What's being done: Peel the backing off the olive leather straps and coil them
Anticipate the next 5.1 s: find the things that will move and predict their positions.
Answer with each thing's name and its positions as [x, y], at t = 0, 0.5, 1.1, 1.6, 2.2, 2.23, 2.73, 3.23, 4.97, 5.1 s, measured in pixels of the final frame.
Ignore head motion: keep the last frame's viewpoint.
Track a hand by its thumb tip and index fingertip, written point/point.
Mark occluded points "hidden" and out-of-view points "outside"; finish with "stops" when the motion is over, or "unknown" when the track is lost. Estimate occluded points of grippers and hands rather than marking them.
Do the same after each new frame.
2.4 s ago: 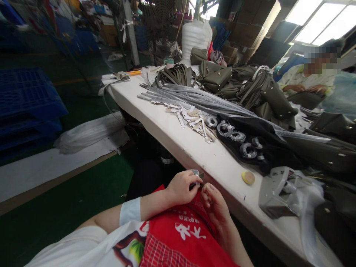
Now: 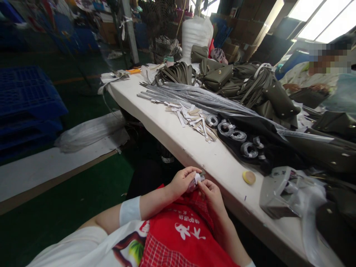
coiled olive strap in clear wrap: [196, 180] [199, 181] [208, 175] [265, 149] hidden hidden hidden hidden [272, 158] [272, 158]
olive strap in clear wrap: hidden hidden hidden hidden hidden hidden [218, 107] [203, 139] [170, 180] [178, 180]
left hand: [199, 174]/[201, 173] [203, 181]/[205, 174] [203, 183]/[210, 174] [193, 139]/[191, 133] [190, 135]/[190, 132] [190, 135]/[190, 132] [190, 137]/[191, 136] [201, 131]/[207, 132] [163, 191]/[161, 196] [168, 192]/[164, 200]
right hand: [199, 182]/[202, 190] [199, 183]/[197, 182] [209, 184]/[200, 177] [262, 151]/[265, 154] [223, 115]/[223, 115] [220, 113]/[221, 112] [216, 106]/[216, 109] [208, 153]/[206, 155] unknown

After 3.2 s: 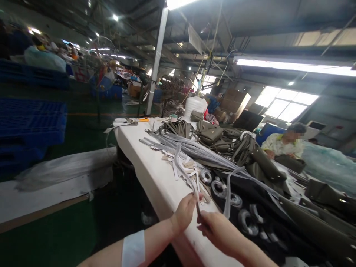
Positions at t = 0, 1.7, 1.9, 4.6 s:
olive strap in clear wrap: [197, 204] outside outside [162, 257]
left hand: [196, 194]/[202, 196] outside outside [165, 235]/[168, 239]

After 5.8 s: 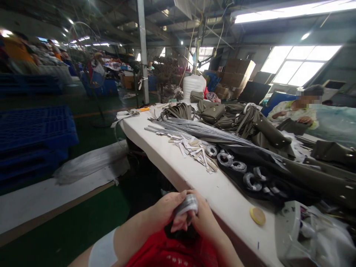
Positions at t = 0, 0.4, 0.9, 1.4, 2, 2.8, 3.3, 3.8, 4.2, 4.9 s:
olive strap in clear wrap: [187, 205] [190, 202] [180, 192] [185, 204] [191, 208] [191, 241] [183, 236] [188, 240] [190, 241] [184, 256]
left hand: [185, 189]/[193, 216] [190, 202]/[186, 202] [172, 173]/[187, 185] [188, 193]/[178, 213] [186, 185]/[192, 198] [198, 224]/[196, 223] [192, 214]/[190, 222] [191, 230]/[189, 238] [191, 233]/[192, 241] [195, 233]/[194, 242]
right hand: [189, 212]/[183, 199] [191, 208]/[190, 220] [179, 211]/[174, 213] [193, 205]/[194, 211] [193, 204]/[191, 202] [193, 238]/[191, 237] [186, 224]/[187, 230] [213, 165]/[212, 167] [214, 167]/[213, 169] [220, 193]/[221, 193]

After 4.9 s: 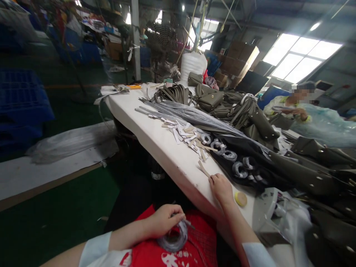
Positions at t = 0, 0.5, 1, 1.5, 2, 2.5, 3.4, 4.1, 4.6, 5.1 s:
olive strap in clear wrap: [174, 235] [173, 234] [172, 234] [172, 233] [171, 233] [173, 232] [178, 229] [175, 222] [189, 207] [192, 211]
white-faced paper strip: [204, 169] [202, 166] [222, 158] [182, 232] [180, 223] [183, 212] [186, 211] [183, 213] [191, 205] [194, 211]
left hand: [186, 216]/[183, 222] [185, 214]/[182, 222] [183, 213]/[180, 220] [181, 208]/[181, 217] [179, 210]/[181, 217] [184, 218]/[182, 219] [187, 215]/[182, 211] [185, 219]/[184, 216] [197, 199]/[191, 200] [200, 205]/[195, 205]
right hand: [211, 179]/[210, 179] [208, 175]/[207, 177] [223, 169]/[222, 167] [190, 231]/[199, 242] [181, 225]/[186, 226] [184, 202]/[183, 220] [185, 209]/[186, 217] [187, 218]/[178, 212] [240, 214]/[236, 203] [288, 229]/[281, 231]

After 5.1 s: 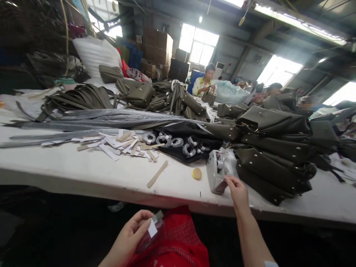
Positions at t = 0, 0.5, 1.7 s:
olive strap in clear wrap: [149, 231] [153, 221] [142, 227]
white-faced paper strip: [152, 229] [157, 221] [146, 223]
left hand: [154, 219]/[153, 219] [157, 213]/[156, 215] [145, 226]/[147, 221]
right hand: [226, 178]/[224, 181] [199, 203]/[197, 206] [146, 228]/[144, 231]

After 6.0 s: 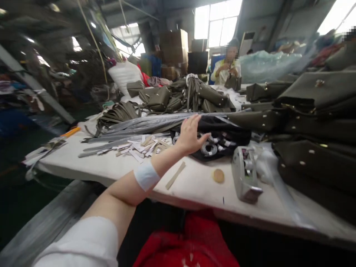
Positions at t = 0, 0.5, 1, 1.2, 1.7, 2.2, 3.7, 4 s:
olive strap in clear wrap: hidden [180, 141] [180, 141] [180, 141] [180, 141] [184, 156] hidden hidden
black cloth: [220, 133] [220, 133] [220, 133] [220, 133] [209, 139] [212, 133] [210, 132] [212, 128]
coiled olive strap in clear wrap: hidden [197, 139] [197, 139] [197, 139] [197, 139] [190, 145] hidden hidden
coiled olive strap in clear wrap: [209, 148] [209, 148] [209, 148] [209, 148] [209, 148] [203, 153] hidden hidden
coiled olive strap in clear wrap: [215, 138] [215, 138] hidden hidden hidden [202, 141] hidden hidden
left hand: [208, 137]/[200, 120] [172, 156]/[170, 146] [158, 168]/[153, 162] [157, 169]/[153, 163] [156, 170]/[155, 165] stops

